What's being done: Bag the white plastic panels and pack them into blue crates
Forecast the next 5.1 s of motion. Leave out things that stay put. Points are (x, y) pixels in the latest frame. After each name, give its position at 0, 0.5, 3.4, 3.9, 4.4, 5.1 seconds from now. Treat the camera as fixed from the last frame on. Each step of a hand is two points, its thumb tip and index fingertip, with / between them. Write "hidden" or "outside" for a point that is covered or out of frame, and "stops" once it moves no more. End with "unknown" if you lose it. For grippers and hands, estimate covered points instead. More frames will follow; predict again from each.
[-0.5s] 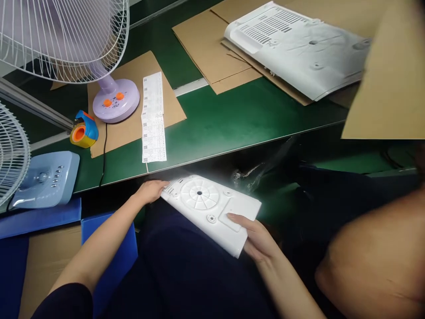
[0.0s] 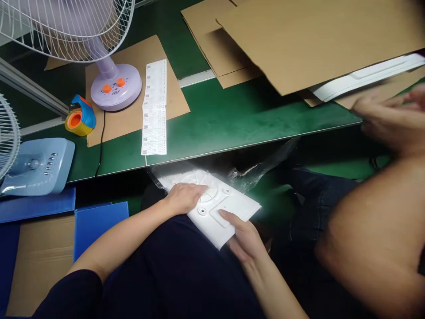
white plastic panel: (207, 200) (198, 191) (47, 294) outside (52, 282) (61, 267)
clear plastic bag: (183, 177) (193, 185) (50, 277) (22, 309) (51, 275) (61, 263)
left hand: (199, 193)/(207, 188) (194, 199)/(197, 194) (80, 301)/(50, 279) (76, 265)/(21, 304) (74, 238)/(55, 238) (69, 217)/(65, 217)
right hand: (219, 209)/(219, 194) (205, 195)/(205, 185) (28, 293)/(33, 281) (12, 315)/(22, 302) (55, 243)/(52, 237) (114, 222)/(112, 221)

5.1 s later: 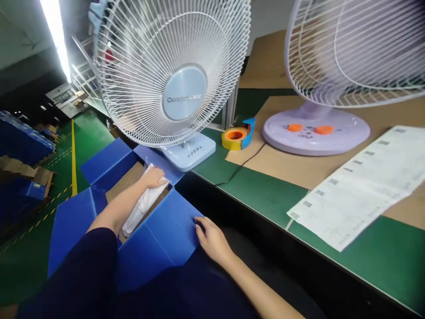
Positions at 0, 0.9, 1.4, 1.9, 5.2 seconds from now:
white plastic panel: (143, 204) (137, 198) (135, 199) (130, 203) hidden
clear plastic bag: (144, 201) (138, 194) (136, 196) (130, 197) hidden
left hand: (167, 182)/(163, 179) (161, 173)/(148, 180) (144, 203)/(142, 190) (151, 198)/(133, 191) unknown
right hand: (196, 224)/(192, 219) (225, 236)/(219, 233) stops

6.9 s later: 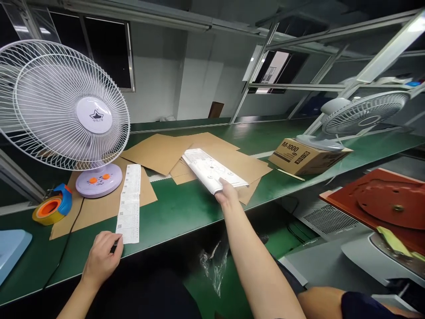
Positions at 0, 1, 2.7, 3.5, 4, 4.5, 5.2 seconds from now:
white plastic panel: (212, 169) (229, 208) (184, 187) (184, 187) (184, 187) (184, 187) (180, 183)
clear plastic bag: hidden (207, 227) (122, 299) (146, 285) (146, 286) (150, 287) (147, 283)
left hand: (121, 239)/(122, 238) (206, 212)/(201, 210) (112, 310)/(122, 297) (144, 308)/(123, 275) (109, 288)/(113, 284) (136, 313)/(133, 306) (126, 294)/(121, 310)
right hand: (218, 178)/(225, 174) (243, 229)/(245, 221) (176, 255)/(180, 249) (154, 277)/(155, 281) (167, 262)/(168, 267) (206, 226)/(216, 222) (195, 194)/(194, 186)

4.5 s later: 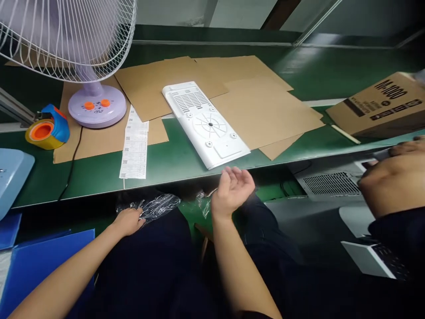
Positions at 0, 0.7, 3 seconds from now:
white plastic panel: (206, 124) (201, 121) (198, 258)
left hand: (143, 220)/(141, 216) (135, 211)/(131, 218) unknown
right hand: (224, 174)/(237, 170) (218, 138)/(219, 127) (217, 279)/(213, 252)

